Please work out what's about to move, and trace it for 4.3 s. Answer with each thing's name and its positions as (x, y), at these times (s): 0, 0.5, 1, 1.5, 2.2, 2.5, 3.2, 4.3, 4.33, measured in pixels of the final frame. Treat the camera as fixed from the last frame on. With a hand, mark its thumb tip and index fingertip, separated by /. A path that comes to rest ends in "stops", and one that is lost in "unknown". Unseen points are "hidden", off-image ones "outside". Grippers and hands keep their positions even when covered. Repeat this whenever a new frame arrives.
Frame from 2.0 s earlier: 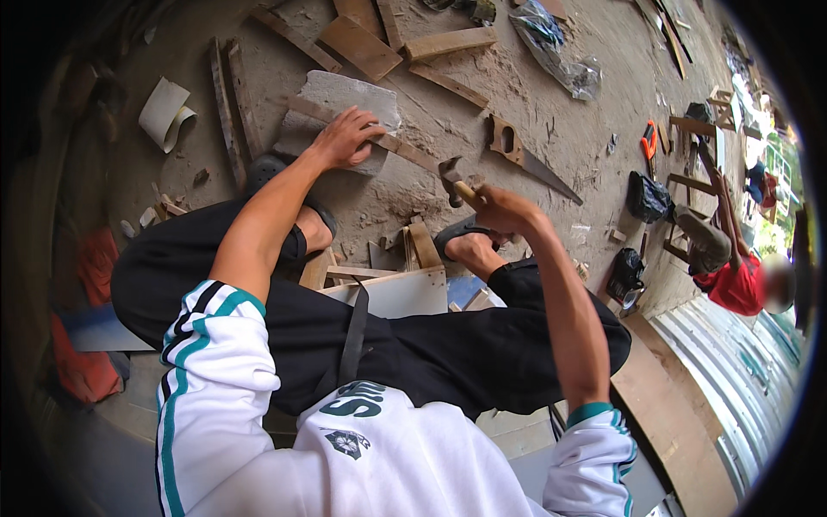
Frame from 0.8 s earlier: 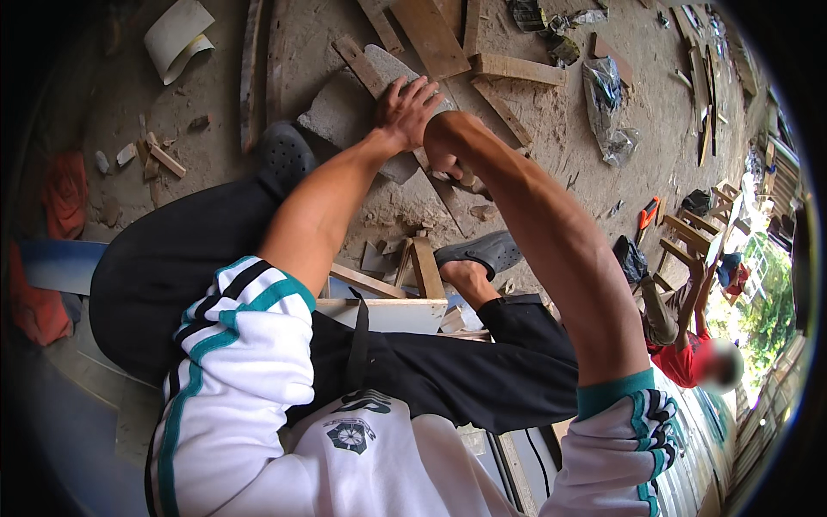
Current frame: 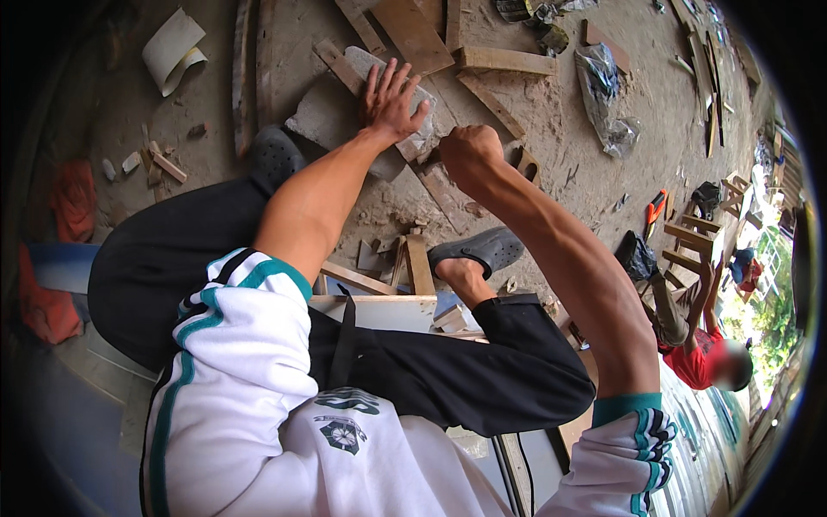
claw hammer with wooden handle: (437, 153) (449, 147) (464, 198) (448, 199) (442, 186) (442, 184) (477, 206) (550, 304) (552, 309)
long dark wooden strip with nails: (388, 121) (384, 128) (392, 129) (394, 128) (394, 123) (397, 122) (387, 122) (477, 125) (479, 123)
left hand: (424, 102)/(416, 75) (409, 105)/(413, 82) (422, 104)/(420, 79) (416, 104)/(414, 75) (418, 109)/(414, 76) (420, 110)/(415, 77) (402, 138)/(420, 108) (474, 169)/(467, 140) (472, 169)/(470, 139)
right hand: (461, 171)/(458, 162) (467, 172)/(466, 170) (478, 219)/(481, 221) (450, 208)/(472, 202) (439, 171)/(448, 168) (434, 172)/(441, 163) (487, 229)/(494, 218) (568, 341)/(570, 304) (570, 348)/(572, 311)

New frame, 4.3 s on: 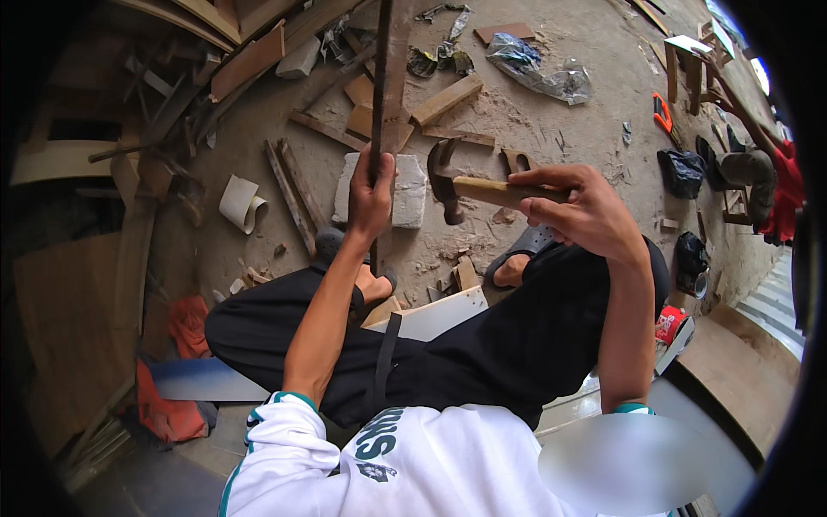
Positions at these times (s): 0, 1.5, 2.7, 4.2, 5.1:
claw hammer with wooden handle: (479, 189) (489, 206) (467, 205) (455, 184) (456, 205)
long dark wooden strip with nails: (384, 136) (420, 129) (411, 121) (405, 121) (412, 147)
left hand: (393, 158)/(394, 148) (384, 160)/(395, 140) (407, 163)/(420, 149) (416, 106)/(424, 115) (417, 136)/(435, 148)
right hand: (525, 207)/(517, 187) (533, 204)/(515, 192) (536, 203)/(510, 196) (525, 195)/(500, 174) (468, 218)/(481, 211)

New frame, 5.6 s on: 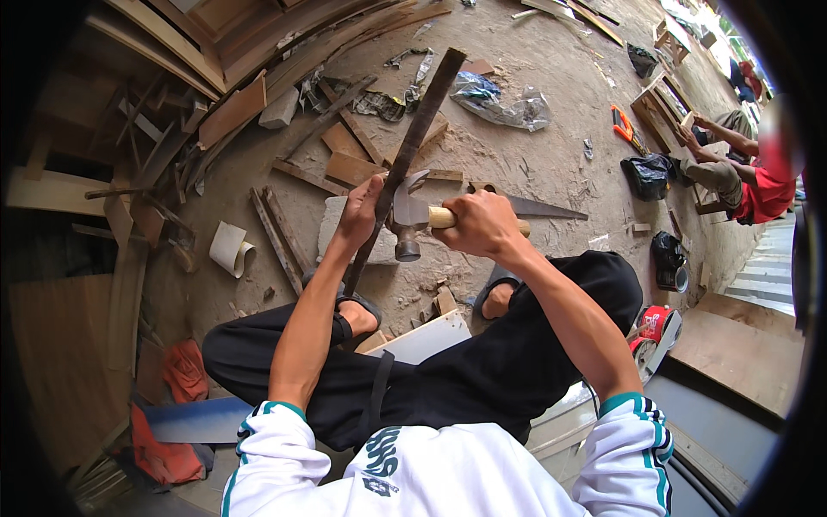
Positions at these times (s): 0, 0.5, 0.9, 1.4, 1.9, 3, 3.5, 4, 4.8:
claw hammer with wooden handle: (442, 217) (458, 205) (458, 205) (456, 211) (450, 211) (466, 201) (482, 193) stops
long dark wooden strip with nails: (395, 174) (409, 180) (413, 181) (421, 194) (417, 208) (410, 199) (429, 197) (429, 183) (392, 169)
left hand: (379, 178)/(399, 180) (416, 201)/(408, 198) (418, 198)/(402, 195) (419, 211)/(408, 207) (415, 220)/(409, 213) (416, 223)/(406, 224) (443, 222)/(441, 212) (433, 185)/(437, 208) (414, 182)/(422, 187)
right hand: (442, 230)/(451, 222) (457, 217)/(459, 208) (465, 216)/(467, 210) (464, 223)/(472, 222) (454, 224)/(465, 222) (474, 208)/(477, 203) (495, 194)/(496, 191) (492, 186)/(494, 187) (495, 187)/(495, 184)

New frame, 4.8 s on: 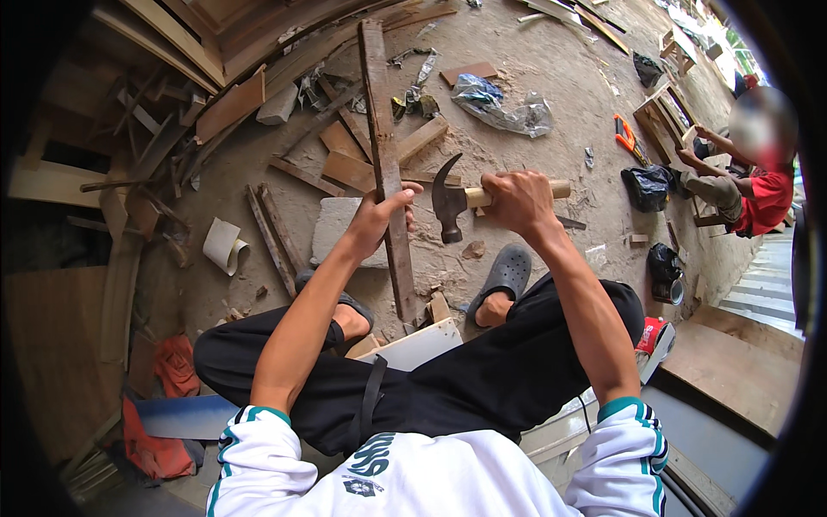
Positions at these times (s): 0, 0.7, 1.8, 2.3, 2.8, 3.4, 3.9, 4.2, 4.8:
claw hammer with wooden handle: (478, 196) (516, 242) (584, 167) (558, 137) (540, 147) (534, 151) (534, 142) (533, 139) (534, 172)
long dark wooden strip with nails: (388, 174) (454, 173) (479, 144) (483, 168) (473, 181) (467, 187) (465, 182) (460, 183) (418, 149)
left hand: (410, 189)/(418, 194) (473, 213)/(471, 212) (463, 144)/(500, 177) (452, 173)/(485, 220) (453, 156)/(489, 200) (454, 154)/(479, 205) (450, 153)/(480, 202) (447, 158)/(476, 199) (439, 180)/(430, 167)
right hand: (493, 196)/(493, 193) (529, 245)/(528, 237) (571, 178)/(576, 187) (517, 130)/(532, 146) (496, 143)/(509, 162) (487, 146)/(503, 165) (490, 136)/(504, 154) (491, 134)/(504, 150) (524, 181)/(533, 170)

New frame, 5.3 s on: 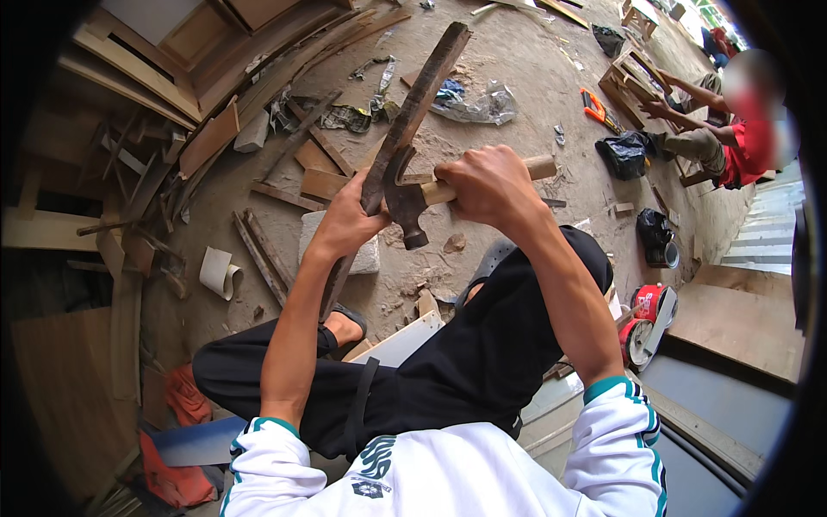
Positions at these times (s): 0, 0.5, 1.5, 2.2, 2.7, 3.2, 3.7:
claw hammer with wooden handle: (438, 191) (440, 176) (423, 202) (434, 206) (448, 203) (490, 187) (517, 201)
long dark wooden strip with nails: (384, 162) (384, 160) (379, 207) (395, 207) (382, 207) (389, 176) (439, 171)
left hand: (394, 209)/(389, 175) (389, 202)/(388, 183) (374, 202)/(382, 232) (391, 196)/(396, 228) (371, 190)/(386, 216) (412, 174)/(407, 184) (468, 176)/(465, 180)
right hand: (464, 193)/(458, 189) (461, 181)/(461, 179) (407, 220)/(442, 205) (419, 218)/(450, 212) (430, 202)/(457, 209) (481, 201)/(505, 183) (507, 216)/(529, 194)

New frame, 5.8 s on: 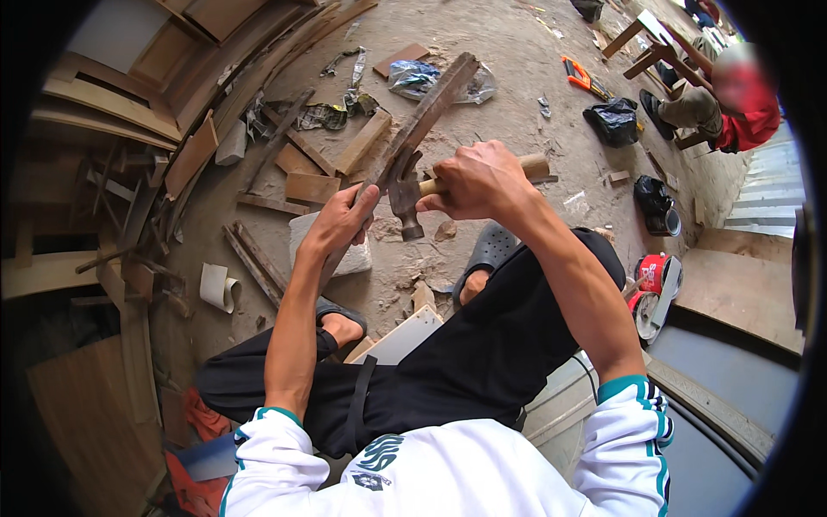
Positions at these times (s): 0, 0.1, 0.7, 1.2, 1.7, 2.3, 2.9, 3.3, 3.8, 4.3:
claw hammer with wooden handle: (437, 186) (426, 180) (444, 135) (414, 179) (401, 169) (396, 171) (402, 181) (397, 181) (405, 199) (408, 198)
long dark wooden strip with nails: (385, 174) (372, 169) (353, 178) (362, 167) (347, 169) (343, 175) (353, 178) (347, 187) (354, 198) (362, 199)
left hand: (377, 185)/(371, 210) (372, 181)/(369, 205) (342, 167)/(369, 196) (349, 175)/(358, 211) (337, 178)/(346, 205) (383, 225)/(335, 176) (388, 228)/(337, 179) (344, 211)/(334, 198) (353, 208)/(362, 244) (362, 199)/(364, 234)
right hand: (422, 208)/(459, 189) (411, 201)/(452, 184) (416, 149)/(474, 149) (392, 210)/(439, 182) (375, 195)/(428, 173) (368, 196)/(419, 176) (374, 202)/(421, 186) (375, 202)/(424, 186) (402, 214)/(421, 189) (403, 212)/(428, 191)

